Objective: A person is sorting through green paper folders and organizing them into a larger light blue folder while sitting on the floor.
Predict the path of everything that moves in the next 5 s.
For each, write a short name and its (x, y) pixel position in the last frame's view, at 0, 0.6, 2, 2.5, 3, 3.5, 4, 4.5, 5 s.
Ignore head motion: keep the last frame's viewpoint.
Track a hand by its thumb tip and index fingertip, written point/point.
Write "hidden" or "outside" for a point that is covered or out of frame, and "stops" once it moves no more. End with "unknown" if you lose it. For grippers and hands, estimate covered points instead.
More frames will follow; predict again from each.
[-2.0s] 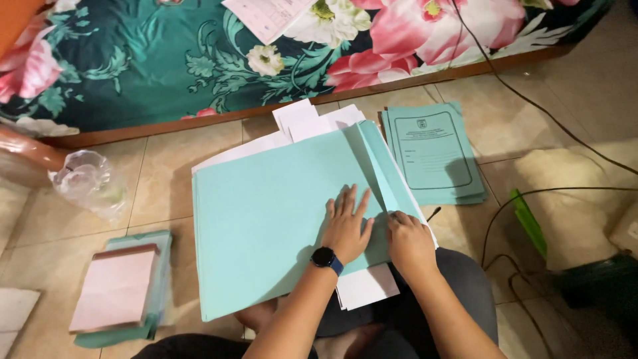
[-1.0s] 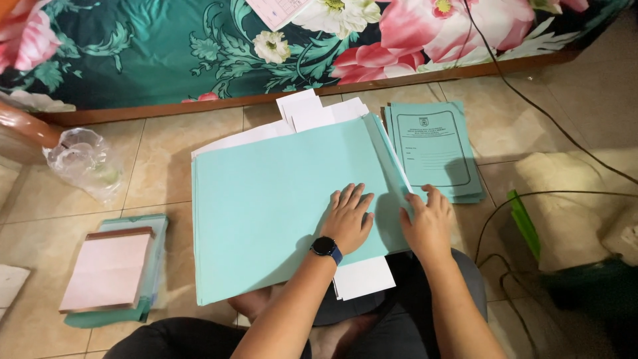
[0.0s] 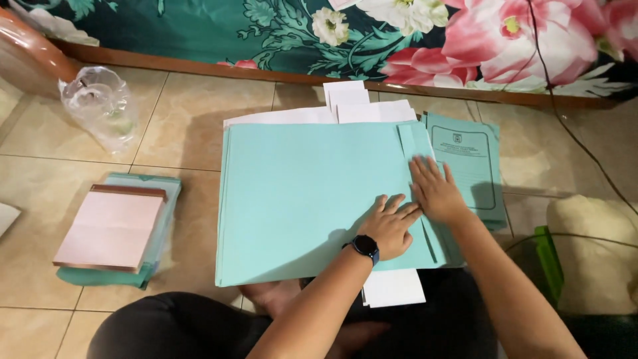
green paper folder: (327, 199) (338, 206) (350, 198) (350, 197) (345, 201) (349, 203) (300, 173) (349, 201) (500, 151)
left hand: (406, 231)/(419, 211) (412, 235)/(425, 213) (250, 213)/(244, 198) (301, 230)/(290, 199) (301, 230)/(289, 201) (311, 228)/(294, 199) (289, 233)/(297, 222) (342, 259)/(341, 253) (397, 239)/(381, 210)
right hand: (416, 185)/(413, 163) (437, 245)/(450, 240) (337, 241)/(360, 219) (348, 230)/(347, 205) (326, 174)/(337, 150) (359, 245)/(374, 227) (348, 230)/(345, 200) (369, 265)/(359, 263) (507, 197)/(510, 207)

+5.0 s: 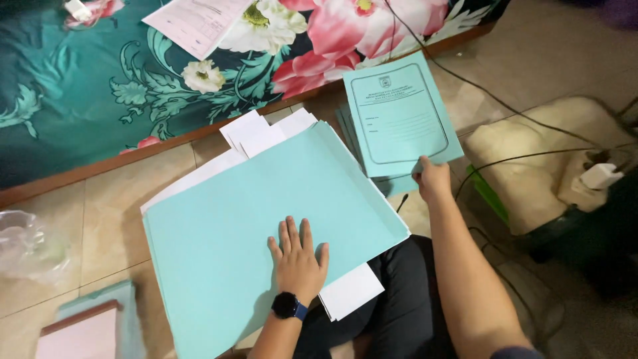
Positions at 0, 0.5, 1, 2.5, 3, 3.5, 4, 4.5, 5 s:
green paper folder: (401, 116) (386, 140) stops
green paper folder: (274, 229) (274, 229) (270, 233) (248, 236) (249, 240) (262, 236) (270, 231) (271, 239) (287, 228)
left hand: (326, 243)/(304, 222) (327, 241)/(307, 217) (326, 244)/(307, 220) (323, 215)/(308, 189) (315, 213)/(310, 189) (317, 215)/(314, 189) (318, 216)/(317, 188) (328, 204)/(319, 184) (210, 272)/(196, 262)
right hand: (422, 153)/(432, 160) (409, 172)/(417, 181) (370, 212)/(384, 189) (328, 193)/(314, 175) (323, 208)/(313, 186) (350, 241)/(363, 229) (348, 241)/(365, 236) (364, 236)/(362, 221) (293, 311)/(284, 279)

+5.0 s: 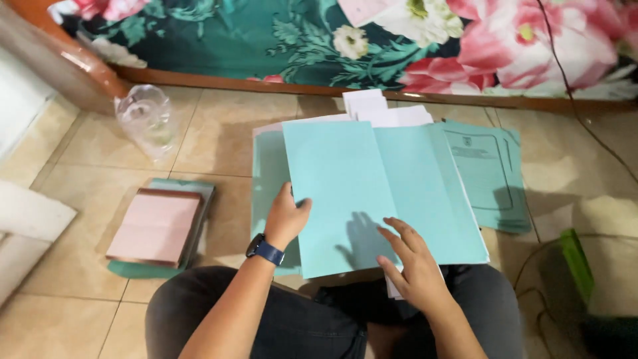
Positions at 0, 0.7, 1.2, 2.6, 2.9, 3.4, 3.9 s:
green paper folder: (379, 196) (355, 194) (357, 190) (325, 192) (312, 164) (376, 199) (483, 156)
left hand: (307, 200)/(295, 188) (306, 203)/(285, 180) (302, 201)/(286, 180) (346, 251)/(334, 196) (308, 212)/(316, 233) (363, 243)/(353, 227) (406, 215)/(394, 189)
right hand: (379, 260)/(379, 231) (344, 199)/(352, 175) (329, 152)/(340, 132) (364, 196)/(383, 185) (368, 232)/(357, 224) (414, 253)/(410, 246) (508, 193)/(510, 200)

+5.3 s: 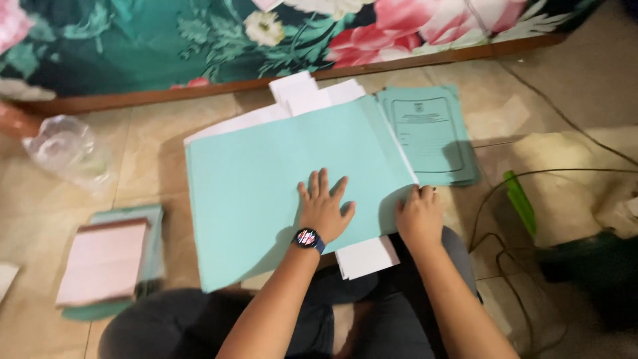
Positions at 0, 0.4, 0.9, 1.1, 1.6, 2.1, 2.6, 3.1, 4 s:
green paper folder: (297, 184) (304, 177) (336, 167) (332, 169) (329, 169) (325, 171) (321, 170) (319, 172) (299, 180)
left hand: (353, 202)/(344, 179) (386, 220)/(386, 197) (396, 188)/(390, 190) (399, 181)/(391, 187) (398, 179)/(386, 185) (386, 186)/(384, 187) (379, 185)/(381, 192) (375, 182)/(374, 182) (220, 181)/(223, 175)
right hand: (399, 205)/(416, 190) (408, 198)/(411, 186) (404, 200)/(403, 194) (398, 206)/(400, 198) (393, 203)/(397, 199) (400, 202)/(408, 194) (408, 201)/(414, 191) (395, 204)/(400, 197) (362, 223)/(362, 205)

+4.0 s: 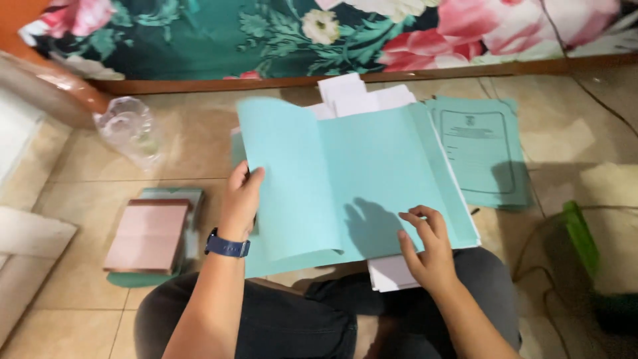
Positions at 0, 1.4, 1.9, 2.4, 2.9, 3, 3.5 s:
green paper folder: (339, 182) (332, 191) (335, 193) (348, 191) (348, 189) (351, 188) (352, 184)
left hand: (261, 173)/(264, 167) (286, 199)/(271, 176) (287, 202)/(273, 180) (283, 163)/(260, 146) (316, 254)/(293, 221) (320, 273)/(295, 231) (311, 258)/(310, 237)
right hand: (399, 234)/(401, 216) (311, 155)/(315, 129) (333, 225)/(338, 194) (336, 230)/(346, 200) (342, 227)/(351, 195) (348, 225)/(362, 196) (368, 211)/(379, 204)

